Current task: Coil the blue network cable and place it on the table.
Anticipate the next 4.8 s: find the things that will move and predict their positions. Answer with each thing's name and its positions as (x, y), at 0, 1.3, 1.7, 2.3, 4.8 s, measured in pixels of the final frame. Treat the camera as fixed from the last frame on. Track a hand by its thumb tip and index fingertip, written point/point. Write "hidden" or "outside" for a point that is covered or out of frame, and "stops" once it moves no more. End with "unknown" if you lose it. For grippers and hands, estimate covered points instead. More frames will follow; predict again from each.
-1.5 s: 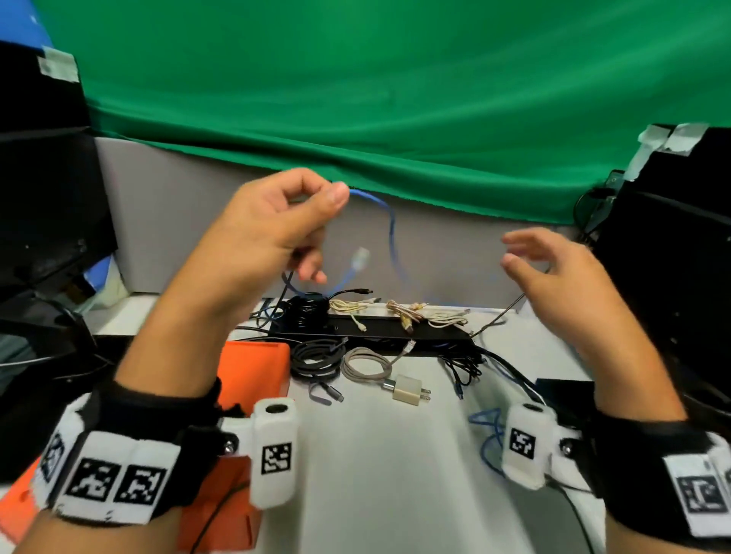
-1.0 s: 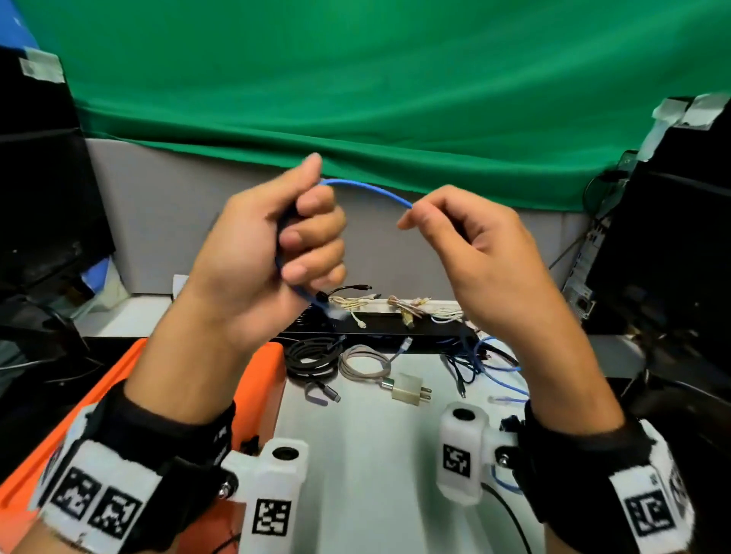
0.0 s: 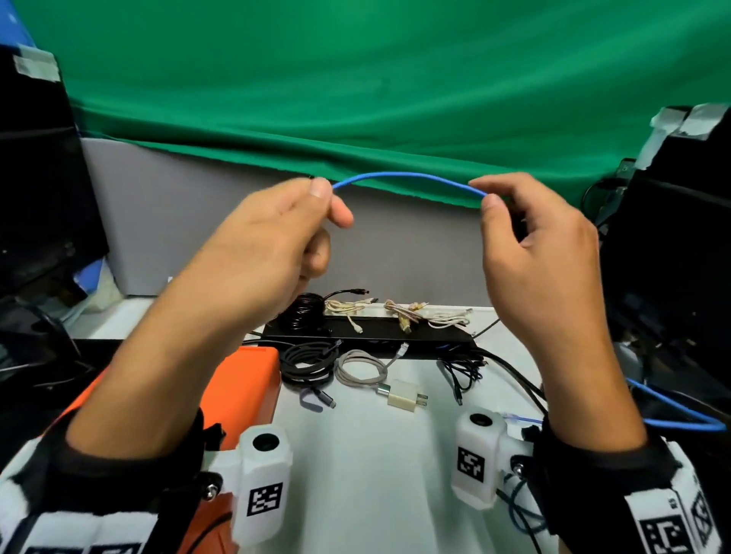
blue network cable: (405, 175) (325, 224) (387, 267) (293, 205) (341, 157)
left hand: (325, 183)/(349, 230) (303, 146)/(346, 138) (396, 273)/(379, 308) (265, 123)/(337, 112) (391, 188)/(404, 155)
right hand: (489, 197)/(467, 189) (358, 292)/(363, 308) (423, 304)/(436, 313) (354, 286)/(358, 314) (345, 322)/(372, 351)

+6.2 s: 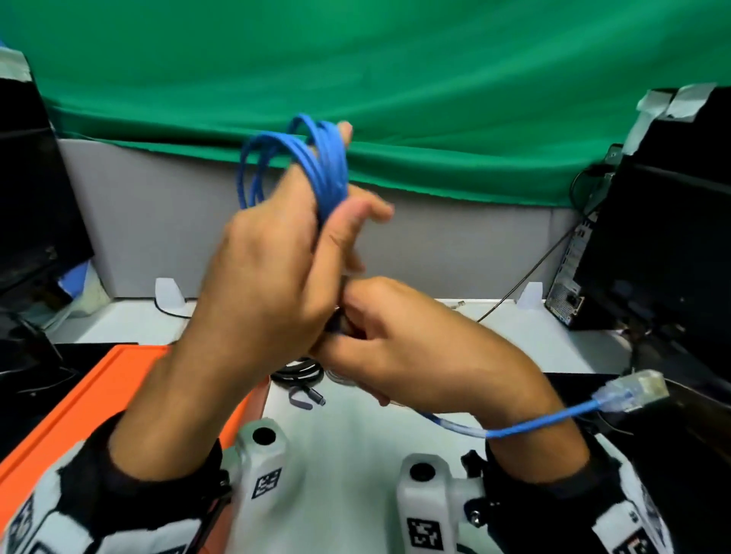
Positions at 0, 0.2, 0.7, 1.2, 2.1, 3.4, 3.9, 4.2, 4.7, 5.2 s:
blue network cable: (308, 166) (351, 253) (357, 239) (342, 233) (375, 239) (365, 260) (374, 271) (373, 263) (357, 243) (370, 251)
left hand: (359, 196)/(375, 152) (373, 280)/(364, 298) (333, 189)/(330, 226) (318, 181)/(306, 223) (349, 197)/(350, 252) (350, 232)/(352, 251) (369, 237)/(337, 257) (376, 230)/(371, 248) (342, 192)/(335, 226) (360, 196)/(364, 239)
right hand: (305, 336)/(323, 348) (386, 353)/(397, 364) (403, 208)/(386, 241) (368, 191)/(342, 240) (407, 184)/(393, 236) (379, 205)/(391, 268) (392, 205)/(389, 257) (402, 202)/(378, 244) (389, 269)/(366, 238) (389, 224)/(386, 222)

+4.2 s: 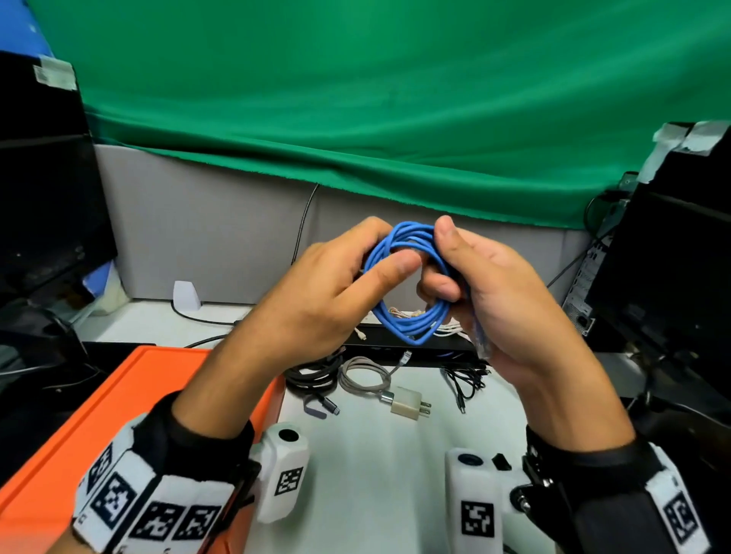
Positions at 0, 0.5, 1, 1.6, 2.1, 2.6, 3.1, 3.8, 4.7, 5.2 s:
blue network cable: (408, 280) (396, 261) (409, 268) (392, 259) (416, 255) (422, 241) (406, 233) (377, 239) (421, 230) (390, 246)
left hand: (416, 249)/(406, 265) (387, 213)/(376, 243) (406, 218)/(407, 258) (389, 216)/(374, 254) (434, 269)/(413, 197) (435, 290)/(405, 279) (406, 252)/(388, 255) (374, 257)/(379, 261) (424, 265)/(409, 274) (377, 254)/(379, 260)
right hand: (438, 224)/(413, 262) (424, 287)/(404, 256) (423, 244)/(422, 242) (441, 207)/(425, 289) (437, 237)/(430, 286) (445, 229)/(434, 272) (416, 233)/(411, 263) (390, 236)/(381, 252) (440, 220)/(431, 258) (399, 272)/(393, 257)

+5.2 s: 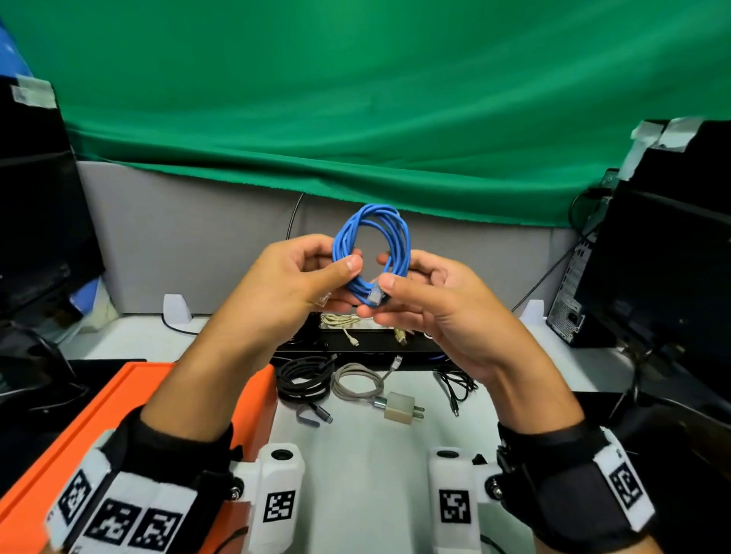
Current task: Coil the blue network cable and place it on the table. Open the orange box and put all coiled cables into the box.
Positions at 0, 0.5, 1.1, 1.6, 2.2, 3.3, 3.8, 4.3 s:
blue network cable: (371, 254) (366, 277) (360, 343) (341, 400) (347, 399) (347, 399) (347, 399) hidden
orange box with sliding drawer: (131, 423) (131, 423) (131, 423) (131, 423) (131, 423) hidden outside outside
left hand: (358, 263)/(362, 268) (351, 274)/(350, 286) (333, 255)/(330, 277) (335, 261)/(334, 293) (333, 263)/(332, 296) unknown
right hand: (381, 280)/(375, 265) (391, 280)/(369, 293) (381, 332)/(366, 345) (356, 386)/(360, 404) (378, 371)/(388, 401) unknown

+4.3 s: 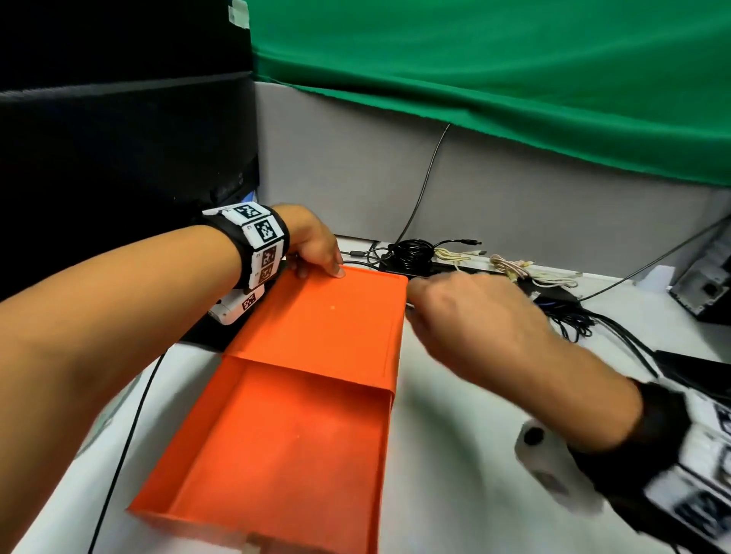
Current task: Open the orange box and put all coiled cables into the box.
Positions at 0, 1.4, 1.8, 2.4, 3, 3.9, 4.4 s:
thin black bundled cable: (570, 320) (570, 320) (570, 320) (570, 320) (577, 327) (316, 397) hidden
left hand: (340, 273)/(333, 273) (340, 279)/(315, 279) (341, 274)/(318, 279) (336, 273)/(320, 280) (338, 274)/(321, 279) (340, 276)/(315, 278) (339, 277)/(315, 278)

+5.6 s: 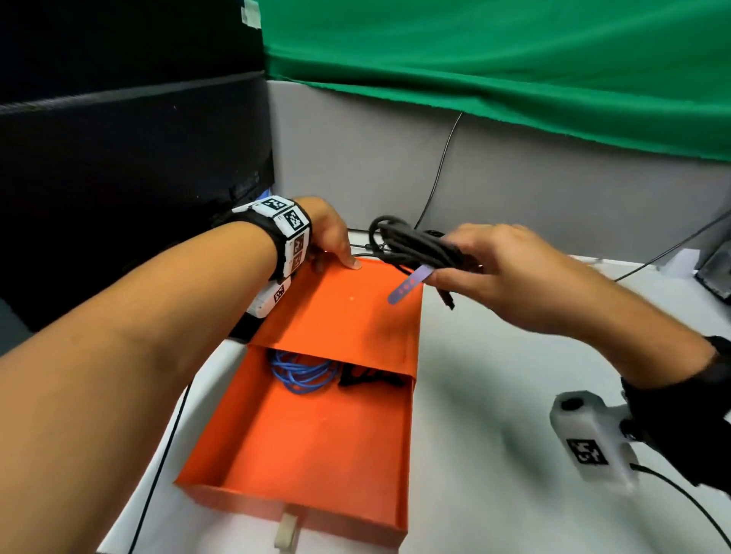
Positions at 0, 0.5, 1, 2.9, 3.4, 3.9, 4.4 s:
thick black coiled cable with purple strap: (413, 247) (337, 345) (275, 425) stops
grey coiled cable with charger plug: (516, 298) (516, 298) (516, 298) (322, 393) (334, 403) stops
cream bundled cable: (467, 248) (467, 248) (467, 248) (467, 248) (467, 248) (460, 248) (470, 232)

